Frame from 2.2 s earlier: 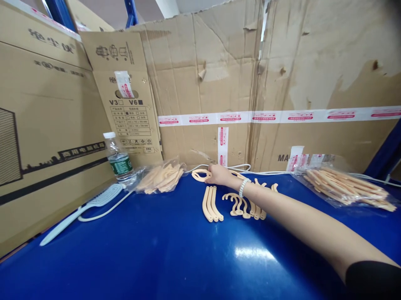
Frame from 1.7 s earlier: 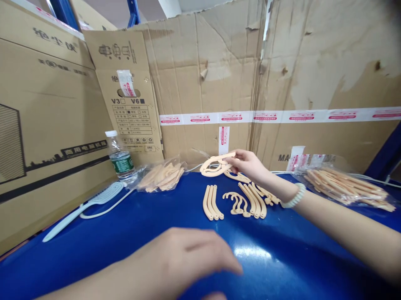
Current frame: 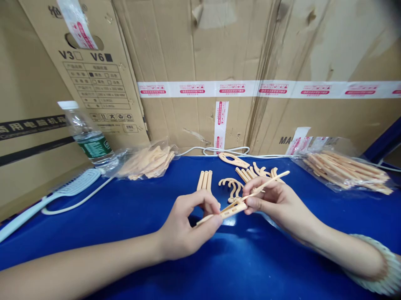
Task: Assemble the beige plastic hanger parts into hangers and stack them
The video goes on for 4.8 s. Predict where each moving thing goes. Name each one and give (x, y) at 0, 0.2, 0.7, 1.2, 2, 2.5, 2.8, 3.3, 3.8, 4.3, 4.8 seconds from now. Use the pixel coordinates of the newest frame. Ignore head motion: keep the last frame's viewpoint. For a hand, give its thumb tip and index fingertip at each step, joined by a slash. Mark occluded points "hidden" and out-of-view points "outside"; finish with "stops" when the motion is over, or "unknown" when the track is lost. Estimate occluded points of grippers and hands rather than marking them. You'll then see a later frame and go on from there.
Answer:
beige folding hanger: (229, 212) (226, 223) (216, 239) (216, 253) (209, 260) (194, 216) (200, 215) (216, 217) (222, 222) (226, 220) (220, 210)
short beige hanger end piece: hidden hidden (280, 218) (294, 262) (251, 239) (277, 161) (278, 175) hidden hidden hidden hidden
curved beige hanger arm: hidden hidden hidden hidden hidden hidden hidden hidden hidden (254, 195) (265, 192)
left hand: (220, 214)/(217, 219) (222, 218)/(223, 220) (231, 219)/(235, 227) (230, 223)/(235, 231) (229, 220)/(220, 239) (218, 188)/(223, 200) (219, 190)/(220, 190) (221, 189)/(226, 190) (229, 199)/(232, 204) (226, 196)/(231, 206) (223, 192)/(225, 212)
right hand: (244, 200)/(246, 195) (244, 208)/(245, 208) (249, 213)/(240, 218) (253, 231)/(238, 234) (253, 243)/(244, 249) (279, 172)/(271, 162) (280, 175)/(275, 171) (254, 225)/(240, 212) (239, 247)/(225, 248) (248, 231)/(237, 231) (250, 221)/(246, 233)

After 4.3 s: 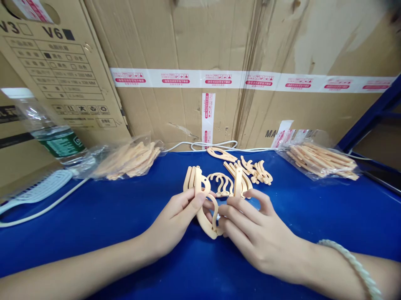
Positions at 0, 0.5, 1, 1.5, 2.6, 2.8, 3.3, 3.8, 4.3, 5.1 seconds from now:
beige folding hanger: (210, 217) (204, 207) (198, 202) (198, 202) (205, 212) (202, 210) (202, 201) (206, 202) (209, 217) (216, 217)
curved beige hanger arm: (237, 190) (249, 187) (263, 158) (243, 172) (246, 177) stops
short beige hanger end piece: hidden hidden hidden hidden hidden hidden hidden (236, 225) (259, 247) (239, 225)
left hand: (210, 192)/(217, 201) (206, 189)/(210, 209) (200, 181)/(199, 204) (200, 182)/(199, 205) (211, 196)/(214, 200) (209, 192)/(210, 194) (208, 195)/(215, 192) (200, 201)/(212, 191) (207, 214)/(218, 203) (207, 217)/(207, 221)
right hand: (231, 226)/(222, 226) (234, 216)/(231, 228) (249, 171)/(241, 172) (239, 188)/(230, 194) (230, 232)/(211, 226) (231, 230)/(214, 226) (234, 228)/(216, 199) (232, 197)/(232, 194) (224, 212)/(222, 232) (224, 226)/(245, 246)

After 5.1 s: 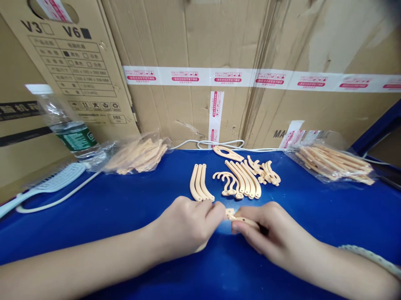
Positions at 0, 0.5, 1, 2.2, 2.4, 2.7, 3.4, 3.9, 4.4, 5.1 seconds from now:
beige folding hanger: (224, 213) (190, 217) (205, 214) (219, 220) (221, 221) (214, 216) (209, 212) (182, 177) (191, 179) (184, 165)
short beige hanger end piece: (247, 223) (282, 147) (269, 163) hidden hidden hidden hidden hidden hidden hidden
beige hanger hook: hidden hidden hidden (260, 199) (262, 199) (255, 198) (249, 197) (245, 203) (243, 193) (231, 189)
left hand: (216, 214)/(215, 217) (212, 179)/(211, 187) (209, 178)/(203, 184) (225, 222)/(230, 209) (229, 228)/(232, 223) (227, 226)/(222, 233) (222, 228)/(220, 235) (201, 194)/(207, 201) (180, 197)/(200, 196) (224, 241)/(222, 196)
right hand: (232, 223)/(253, 244) (275, 152)/(274, 160) (273, 166)/(260, 172) (239, 234)/(233, 224) (239, 233)/(234, 225) (236, 231)/(238, 229) (235, 236)/(237, 239) (241, 213)/(239, 209) (241, 198)/(235, 196) (230, 195)/(223, 194)

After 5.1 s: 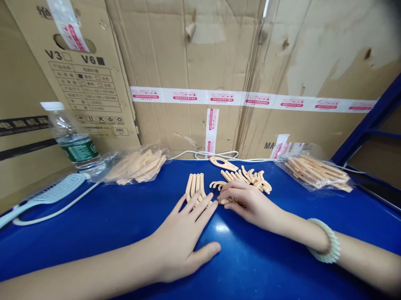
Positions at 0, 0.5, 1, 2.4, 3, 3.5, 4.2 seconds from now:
bunch of beige hanger hooks: (221, 188) (211, 182) (212, 185) (211, 176) stops
bunch of beige hanger arms: (234, 177) (236, 183) (237, 189) (233, 176) (238, 181) stops
left hand: (221, 246)/(219, 205) (213, 232)/(209, 195) unknown
right hand: (225, 203)/(219, 203) (214, 191)/(209, 194) (230, 207)/(221, 193) (224, 196)/(221, 179) (254, 192)/(246, 181) (251, 175)/(245, 165) (226, 161)/(227, 160)

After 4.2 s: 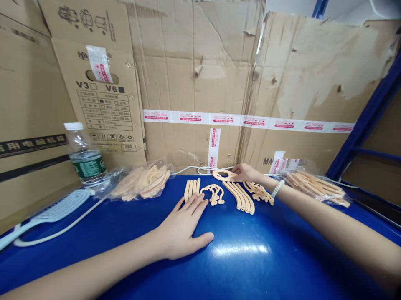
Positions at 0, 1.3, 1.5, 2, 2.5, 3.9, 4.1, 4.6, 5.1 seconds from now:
beige folding hanger: (226, 174) (246, 190) (235, 215) (229, 223) (221, 221) (222, 280) (220, 275) (208, 241) (214, 232)
short beige hanger end piece: hidden hidden hidden hidden (248, 178) (282, 281) (294, 289) (266, 176) (269, 190)
left hand: (213, 234)/(208, 201) (216, 194)/(220, 191) (221, 215)/(222, 208) (222, 220)/(221, 221) (210, 203)/(212, 210) (231, 246)/(229, 264) (231, 242)/(229, 264) (223, 213)/(228, 216) (216, 211)/(220, 200)
right hand: (229, 176)/(229, 175) (258, 176)/(254, 175) (244, 194)/(240, 192) (241, 217)/(241, 221) (251, 195)/(253, 200) (250, 257)/(242, 259) (259, 256)/(246, 260) (270, 183)/(261, 180) (263, 186)/(260, 181)

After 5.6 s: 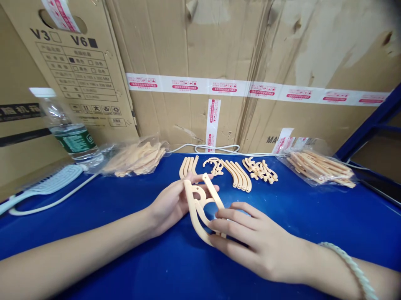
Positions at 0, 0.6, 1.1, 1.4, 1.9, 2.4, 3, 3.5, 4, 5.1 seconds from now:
beige folding hanger: (203, 210) (207, 208) (202, 206) (201, 206) (199, 205) (199, 199) (198, 199) (198, 199) (198, 198) (210, 206)
curved beige hanger arm: hidden (223, 190) (246, 188) (252, 191) (260, 194) (255, 159) (248, 176) (248, 175) stops
left hand: (199, 174)/(212, 178) (219, 199)/(209, 215) (211, 191)/(205, 210) (211, 190)/(204, 210) (209, 184)/(199, 203) (206, 179)/(198, 199) (205, 179)/(197, 198) (205, 180)/(198, 198) (207, 179)/(199, 198) (215, 194)/(218, 202)
right hand: (226, 246)/(211, 244) (228, 234)/(222, 236) (232, 220)/(226, 220) (234, 215)/(235, 225) (235, 223)/(234, 229) (259, 172)/(249, 175) (259, 184)/(250, 187) (255, 189)/(244, 185) (237, 226)/(229, 185) (237, 232)/(218, 201)

